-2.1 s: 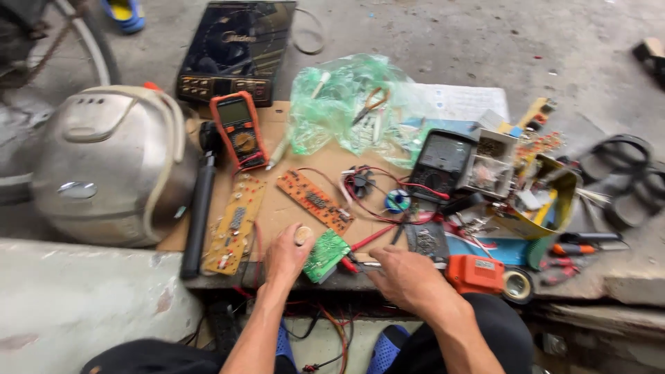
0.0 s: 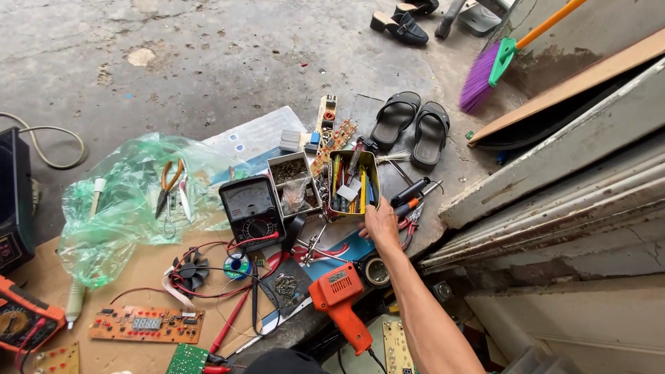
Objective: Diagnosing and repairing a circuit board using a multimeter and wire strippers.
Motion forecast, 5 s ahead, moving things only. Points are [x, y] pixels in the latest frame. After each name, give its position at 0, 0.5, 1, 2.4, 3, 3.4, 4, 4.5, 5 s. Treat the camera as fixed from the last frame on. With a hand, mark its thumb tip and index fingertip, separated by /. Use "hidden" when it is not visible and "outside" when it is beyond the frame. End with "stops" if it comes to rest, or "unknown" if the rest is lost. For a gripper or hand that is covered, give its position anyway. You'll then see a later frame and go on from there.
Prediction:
green plastic bag: [146, 203] [146, 203] [146, 203] [146, 203] [146, 203] [146, 203] [124, 211] [144, 203] [144, 203]
black analog multimeter: [253, 212] [253, 212] [253, 212] [253, 212] [253, 212] [253, 212] [253, 212] [253, 212] [238, 228]
yellow tool tin: [353, 183] [352, 187] [349, 189] [361, 194] [315, 185] stops
right hand: [367, 209]/[372, 202] [362, 214]/[360, 206] [375, 215]/[363, 208] [391, 218]/[389, 210] [350, 185]/[360, 180] [238, 182]/[250, 164] [162, 178]/[161, 179] [183, 153]/[190, 148] [241, 224]/[231, 206]

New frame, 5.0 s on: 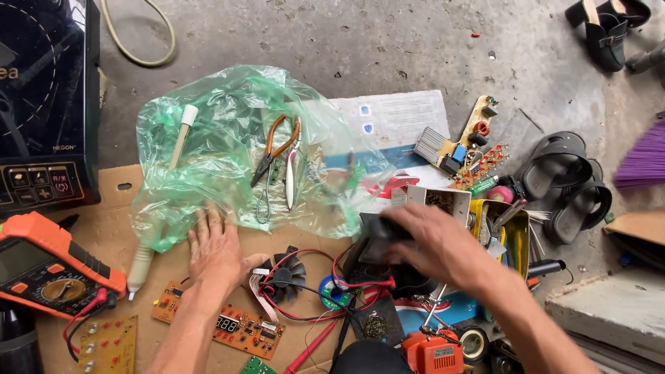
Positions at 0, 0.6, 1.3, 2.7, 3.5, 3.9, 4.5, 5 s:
black analog multimeter: [376, 244] [371, 243] [369, 231] stops
white two-compartment parts box: [436, 203] [436, 203] [444, 217] [409, 153] stops
left hand: [266, 256]/[227, 207] [265, 255]/[226, 204] [265, 250]/[224, 201] [263, 249]/[222, 199] [233, 251]/[212, 204] [238, 241]/[200, 187] [368, 332]/[366, 324] [348, 289]/[348, 286]
right hand: [393, 252]/[382, 217] [389, 262]/[372, 228] [470, 191]/[465, 164] [562, 193]/[565, 175] [227, 313]/[234, 295] outside outside outside

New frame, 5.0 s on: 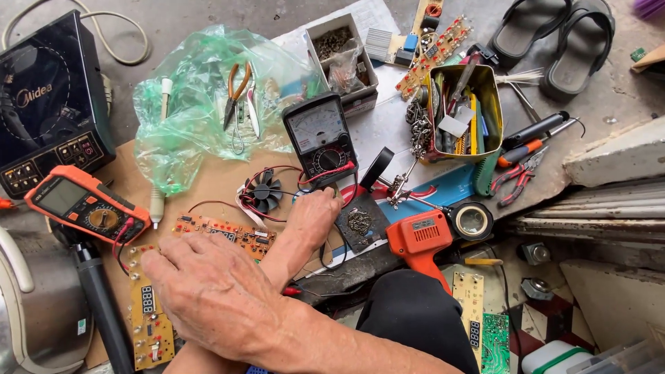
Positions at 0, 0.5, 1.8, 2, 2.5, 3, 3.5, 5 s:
left hand: [331, 207]/[332, 205] [332, 201]/[328, 203] outside outside outside outside outside [271, 368]/[277, 355]
right hand: [162, 282]/[160, 269] [175, 279]/[170, 264] outside outside outside outside outside outside

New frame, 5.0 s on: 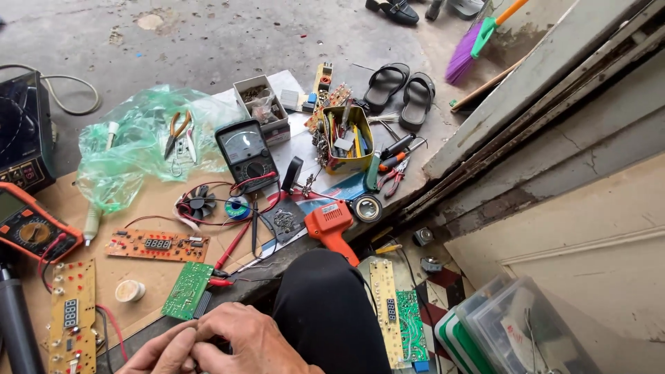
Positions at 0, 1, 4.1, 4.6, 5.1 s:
orange-handled long-nose pliers: [176, 133] [176, 133] [311, 100] [339, 188] [327, 185]
left hand: [187, 340]/[195, 332] [212, 345]/[222, 336] [200, 335]/[203, 331] [179, 324]/[185, 324] [171, 327]/[170, 328]
right hand: [204, 351]/[205, 344] [224, 353]/[216, 343] [301, 112]/[299, 106] [347, 192]/[345, 198] [355, 189]/[354, 183]

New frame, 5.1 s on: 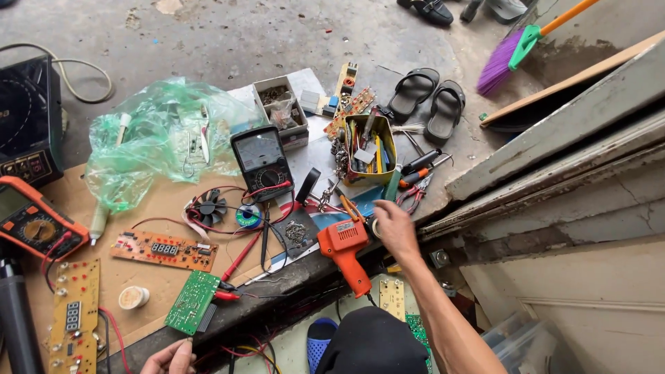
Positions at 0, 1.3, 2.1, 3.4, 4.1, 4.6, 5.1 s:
short thin wire piece: hidden outside hidden [76, 253] hidden hidden hidden
long beige display circuit board: [392, 298] [392, 298] [392, 298] [392, 298] [392, 298] [383, 321] hidden
left hand: [182, 349]/[182, 349] outside [6, 370]/[11, 354] [66, 272]/[71, 265] unknown
right hand: [377, 210]/[376, 202] [337, 203]/[351, 196] [331, 285]/[327, 270] [220, 282]/[223, 265] [309, 323]/[308, 304] [387, 280]/[386, 268] [336, 216]/[326, 212]

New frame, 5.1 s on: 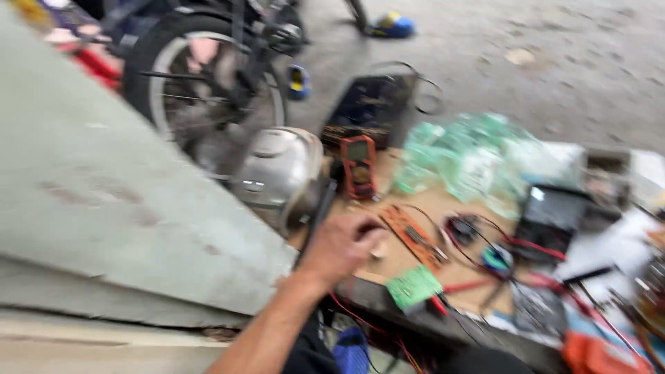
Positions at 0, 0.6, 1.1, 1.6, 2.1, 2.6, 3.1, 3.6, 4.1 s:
yellow-handled wire strippers: hidden hidden hidden [441, 236] [437, 211] [418, 215] [418, 211] [418, 213] [415, 217]
short thin wire piece: hidden hidden hidden hidden [396, 172] [397, 179] [402, 188] stops
left hand: [381, 236]/[382, 232] [409, 164]/[410, 168] [383, 170]/[388, 172] [388, 168]/[392, 174] [392, 176]/[394, 181] [395, 188]/[394, 188] [400, 194]/[404, 193] stops
right hand: [587, 323]/[572, 308] [540, 195]/[523, 189] unknown

